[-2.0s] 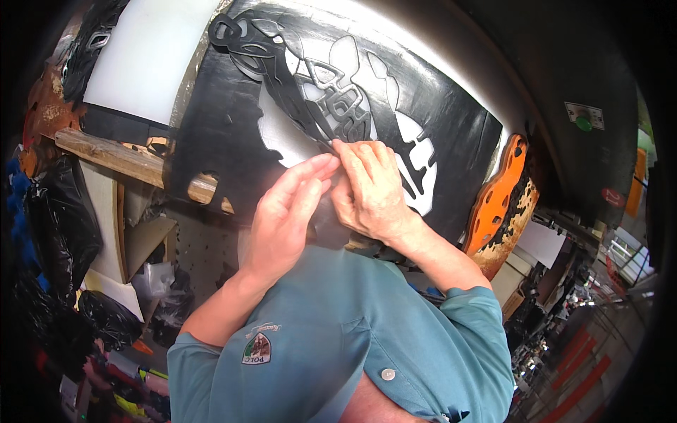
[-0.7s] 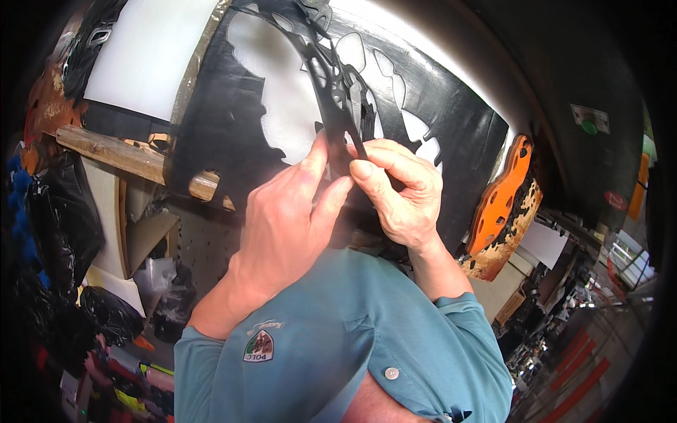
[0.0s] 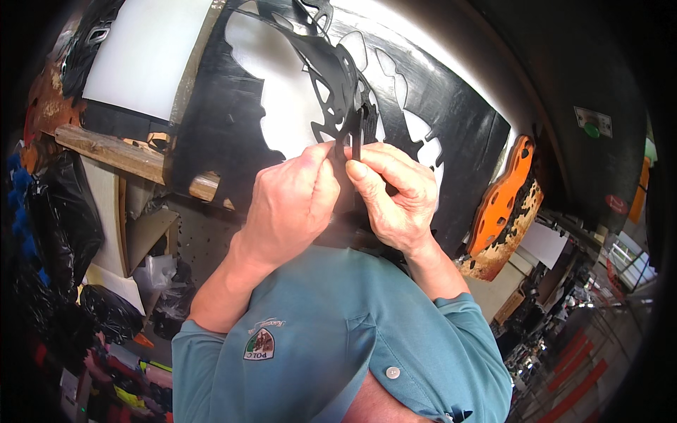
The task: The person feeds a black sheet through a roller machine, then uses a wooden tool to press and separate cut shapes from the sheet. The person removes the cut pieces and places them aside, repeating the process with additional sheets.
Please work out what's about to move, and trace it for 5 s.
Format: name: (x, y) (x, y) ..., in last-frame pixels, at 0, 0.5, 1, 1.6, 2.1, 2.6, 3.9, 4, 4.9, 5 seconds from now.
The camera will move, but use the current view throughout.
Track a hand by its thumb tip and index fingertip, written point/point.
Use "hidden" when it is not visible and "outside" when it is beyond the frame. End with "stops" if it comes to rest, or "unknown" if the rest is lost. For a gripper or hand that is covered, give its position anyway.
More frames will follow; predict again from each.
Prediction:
black cut-out lattice pieces: (338, 79) (344, 78) (342, 99) (340, 103) (340, 104) (342, 78) (194, 36) (173, 11) (97, 32) (97, 32)
left hand: (327, 169)/(329, 151) (324, 168)/(331, 146) (248, 130)/(274, 134) (247, 157)/(268, 150) (284, 166)/(296, 156) (283, 154)/(295, 153) (159, 77)/(176, 66) (135, 44)/(153, 34) (72, 66)/(67, 71) (68, 58)/(60, 60)
right hand: (346, 169)/(346, 153) (348, 164)/(348, 152) (433, 127)/(418, 122) (400, 147)/(403, 139) (338, 180)/(351, 137) (363, 150)/(363, 131) (359, 111)/(359, 90) (369, 101)/(370, 83) (390, 102)/(388, 89) (388, 102)/(386, 90)

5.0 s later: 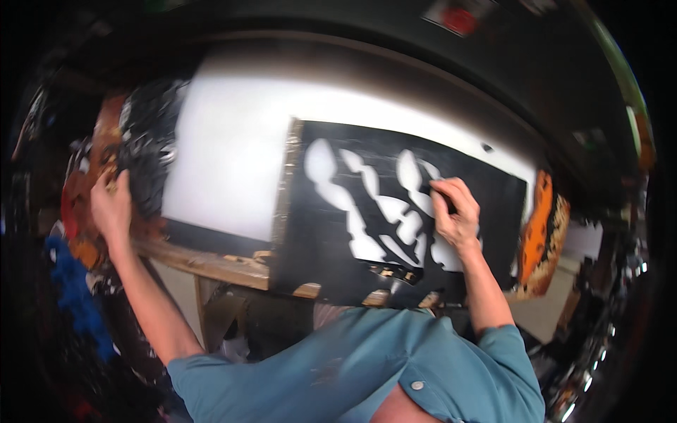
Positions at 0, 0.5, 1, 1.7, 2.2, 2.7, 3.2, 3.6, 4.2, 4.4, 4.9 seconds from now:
black sheet with cut-out holes: (394, 217) (396, 221) (408, 248) (403, 259) (385, 303) (457, 369) (387, 402) (361, 359) stops
left hand: (126, 170)/(114, 169) (300, 173)/(292, 143) (262, 197)/(248, 173) (275, 201)/(258, 173) (350, 255)/(345, 249) (497, 386)/(501, 379) outside (392, 420)/(387, 416) (479, 371)/(479, 368) (485, 368)/(483, 365) (495, 374)/(492, 370)
right hand: (437, 192)/(434, 184) (461, 196)/(462, 184) (479, 216)/(502, 195) (480, 277)/(500, 275) (413, 347)/(411, 351) outside outside (305, 370)/(307, 373) (437, 385)/(434, 382) (467, 386)/(464, 382) (472, 373)/(462, 371)

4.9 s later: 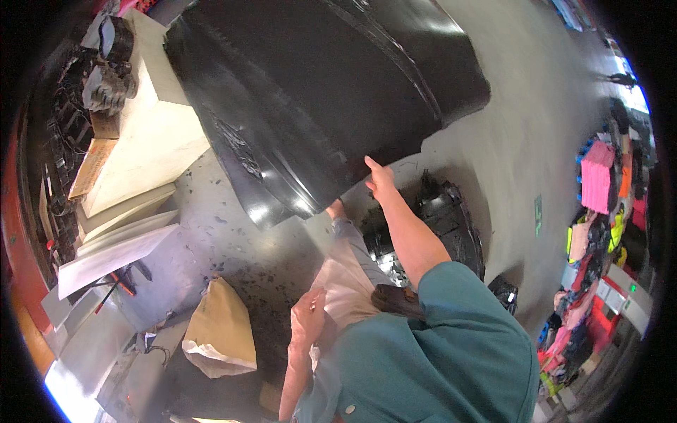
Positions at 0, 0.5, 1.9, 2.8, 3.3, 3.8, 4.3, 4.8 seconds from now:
uncut glossy black sheet: (312, 100) (310, 94) (320, 71) (359, 113) (309, 74) (318, 93) (338, 118) (296, 97)
left hand: (322, 295)/(321, 289) (314, 276)/(313, 269) (294, 282)/(289, 273) (265, 92)/(257, 95) outside outside (285, 87)/(279, 92) (116, 41)/(131, 28)
right hand: (364, 158)/(373, 166) (390, 149)/(380, 151) (311, 31)/(319, 47) (325, 130)/(321, 103) (373, 138)/(389, 134) (348, 144)/(323, 162) (318, 162)/(319, 150) (299, 141)/(304, 113)

